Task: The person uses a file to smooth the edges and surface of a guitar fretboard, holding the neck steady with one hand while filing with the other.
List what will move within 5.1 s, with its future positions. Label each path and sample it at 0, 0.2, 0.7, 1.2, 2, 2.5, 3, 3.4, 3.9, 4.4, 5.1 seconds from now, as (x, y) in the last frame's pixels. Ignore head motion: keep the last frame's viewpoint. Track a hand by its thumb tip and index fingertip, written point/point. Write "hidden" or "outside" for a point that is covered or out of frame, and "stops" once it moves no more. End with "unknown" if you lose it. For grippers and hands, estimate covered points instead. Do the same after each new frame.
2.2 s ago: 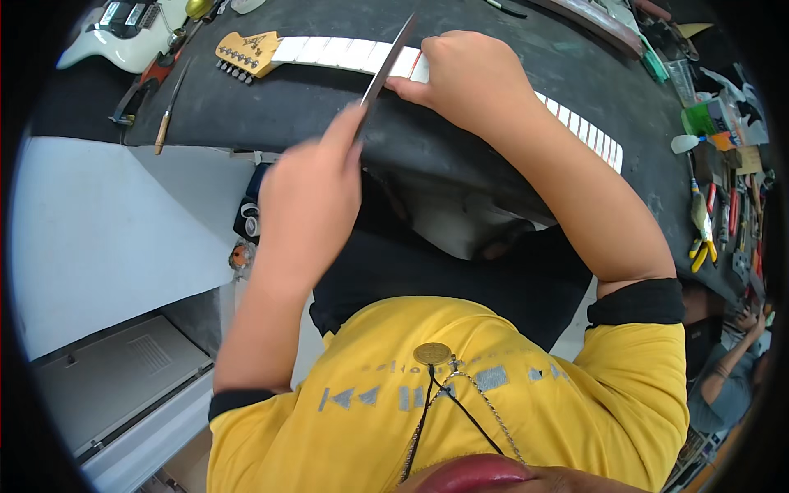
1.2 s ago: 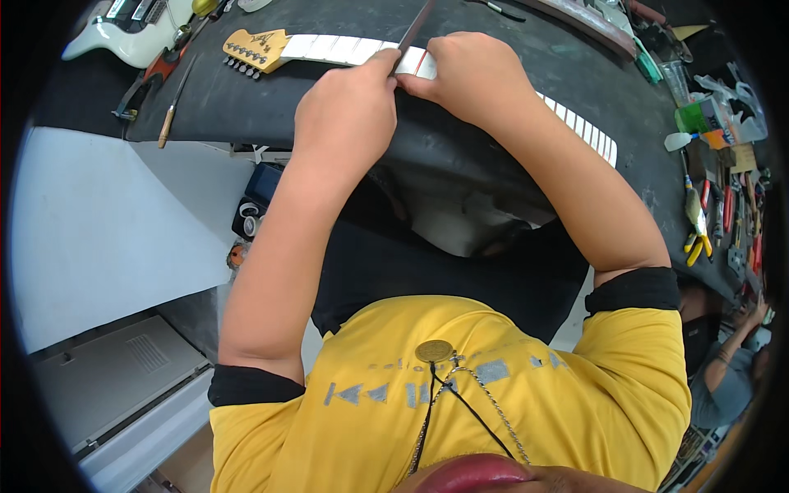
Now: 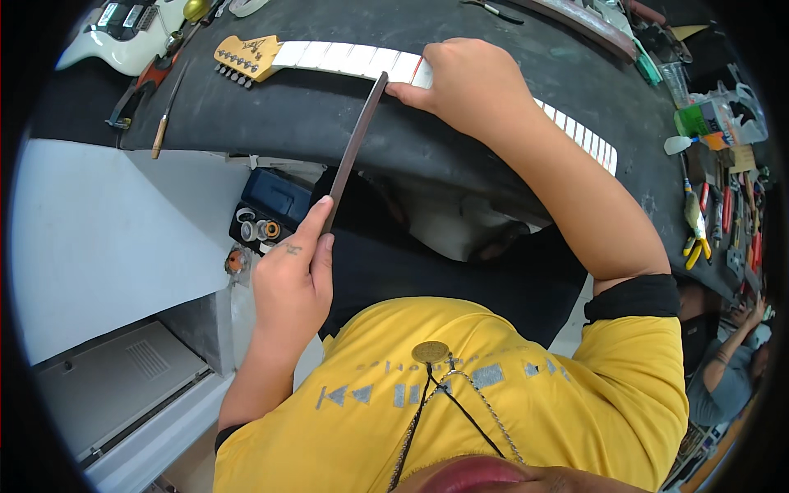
long metal file: (355, 145) (390, 71) (369, 112) (350, 167) (382, 87) (388, 72) (393, 56) (395, 48) (377, 88) (335, 79) (372, 97)
left hand: (323, 239)/(326, 198) (358, 148)/(365, 110) (334, 211)/(340, 169) (321, 258)/(326, 218) (340, 176)/(349, 135) (355, 151)/(361, 114) (361, 126)/(365, 92) (358, 117)/(366, 84) (335, 178)/(347, 133) (316, 170)/(306, 118) (345, 176)/(352, 131)

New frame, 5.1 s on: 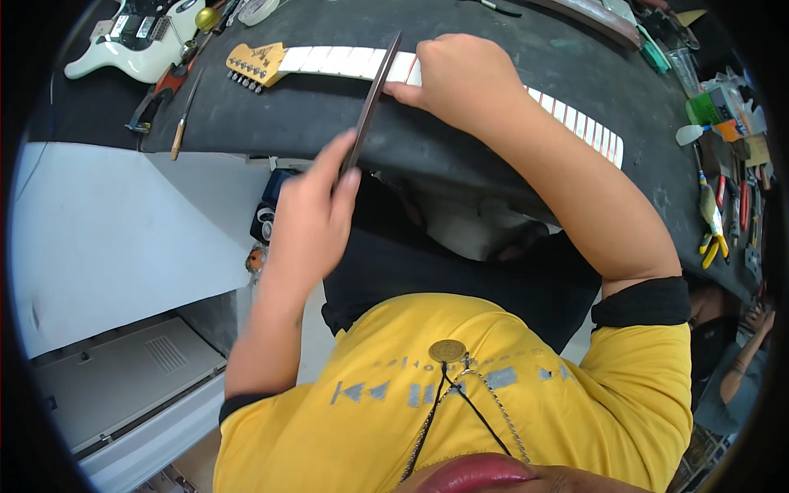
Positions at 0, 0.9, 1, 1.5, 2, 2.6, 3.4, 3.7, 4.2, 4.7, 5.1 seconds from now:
long metal file: (374, 96) (364, 123) (358, 134) (355, 32) (372, 129) (387, 83) (384, 72) (374, 101) (373, 91) (388, 72) (401, 40)
left hand: (350, 173)/(356, 130) (332, 218)/(336, 174) (328, 232)/(331, 188) (332, 112)/(330, 68) (335, 231)/(342, 187) (348, 158)/(359, 117) (344, 139)/(358, 98) (335, 181)/(349, 139) (329, 178)/(337, 138) (344, 150)/(352, 110) (366, 94)/(369, 68)
right hand: (396, 87)/(438, 79) (393, 92)/(441, 77) (392, 97)/(438, 83) (405, 90)/(444, 83) (413, 92)/(447, 75) (414, 98)/(454, 80) (413, 98)/(451, 80) (415, 94)/(454, 77) (416, 96)/(455, 79) (421, 100)/(457, 81) (416, 96)/(446, 72)

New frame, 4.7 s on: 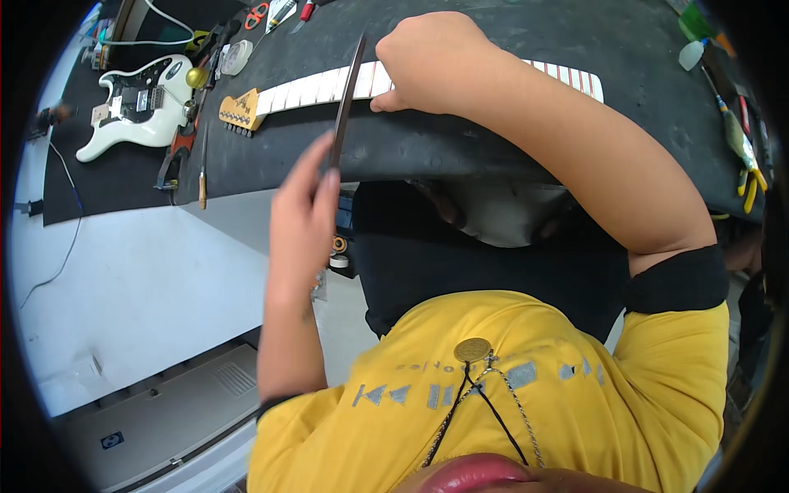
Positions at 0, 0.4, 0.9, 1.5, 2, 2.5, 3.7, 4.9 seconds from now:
long metal file: (349, 91) (349, 57) (349, 65) (349, 57) (346, 67) (343, 95) (350, 58) (341, 168)
guitar neck with taped fretboard: (386, 78) (376, 79) (377, 81) (377, 80) (377, 81) (380, 81) (379, 78) (371, 86)
left hand: (331, 176)/(328, 137) (333, 120)/(333, 92) (335, 126)/(334, 93) (336, 122)/(335, 97) (332, 129)/(331, 96) (333, 167)/(331, 128) (335, 113)/(337, 86) (339, 262)/(335, 220)
right hand: (389, 107)/(420, 75) (380, 105)/(404, 71) (377, 104)/(409, 74) (383, 100)/(407, 71) (383, 102)/(407, 75) (385, 102)/(408, 74) (383, 100)/(408, 70) (365, 112)/(390, 85)

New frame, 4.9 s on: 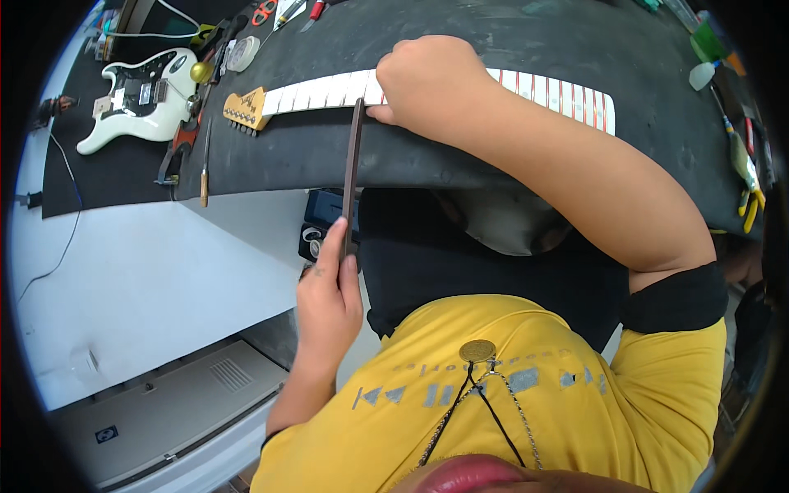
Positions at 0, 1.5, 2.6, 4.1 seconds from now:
long metal file: (353, 166) (358, 144) (359, 149) (364, 131)
left hand: (345, 261)/(344, 218) (348, 216)/(346, 175) (346, 223)/(344, 184) (355, 210)/(353, 168)
right hand: (381, 112)/(408, 86) (388, 103)/(415, 85) (388, 105)/(418, 80) (390, 105)/(428, 77)

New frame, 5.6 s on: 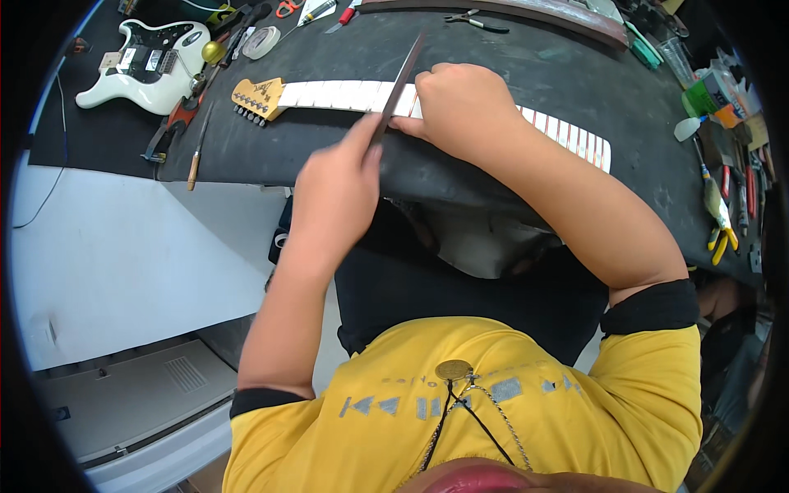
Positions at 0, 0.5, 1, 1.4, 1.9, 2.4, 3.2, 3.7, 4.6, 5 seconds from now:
long metal file: (398, 86) (400, 73) (394, 76) (381, 123) (376, 143) (367, 173) (399, 63) (391, 93) (385, 112) (368, 176)
left hand: (368, 160)/(371, 123) (372, 138)/(376, 106) (373, 141)/(374, 102) (352, 202)/(358, 163) (346, 230)/(348, 186) (341, 247)/(346, 205) (379, 126)/(381, 96) (367, 165)/(369, 128) (364, 190)/(365, 149) (347, 259)/(346, 213)

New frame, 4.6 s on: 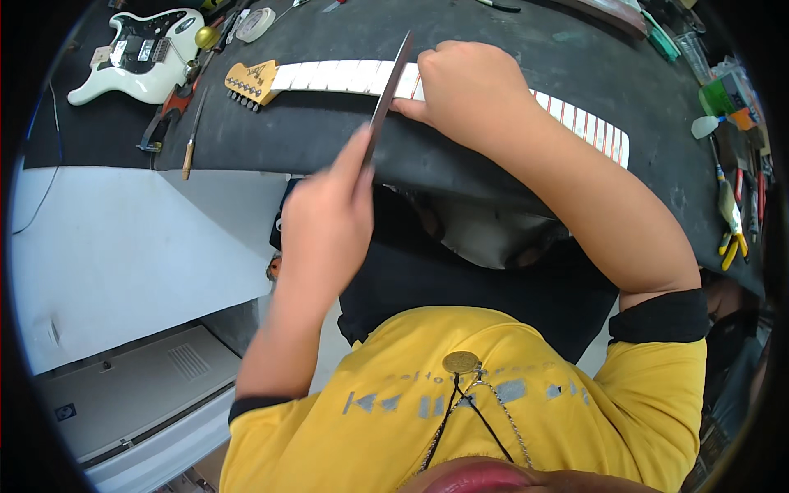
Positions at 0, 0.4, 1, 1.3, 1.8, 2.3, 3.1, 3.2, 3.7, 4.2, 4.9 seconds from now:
long metal file: (388, 91) (369, 160) (368, 146) (406, 55) (403, 47) (398, 52) (384, 113) (367, 176) (370, 148) (365, 165) (386, 99)
left hand: (365, 175)/(366, 132) (346, 249)/(346, 201) (341, 236)/(345, 191) (369, 134)/(376, 95) (378, 114)/(383, 76) (375, 121)/(380, 82) (357, 200)/(359, 154) (347, 266)/(340, 219) (351, 239)/(352, 195) (345, 249)/(348, 205) (358, 183)/(360, 143)

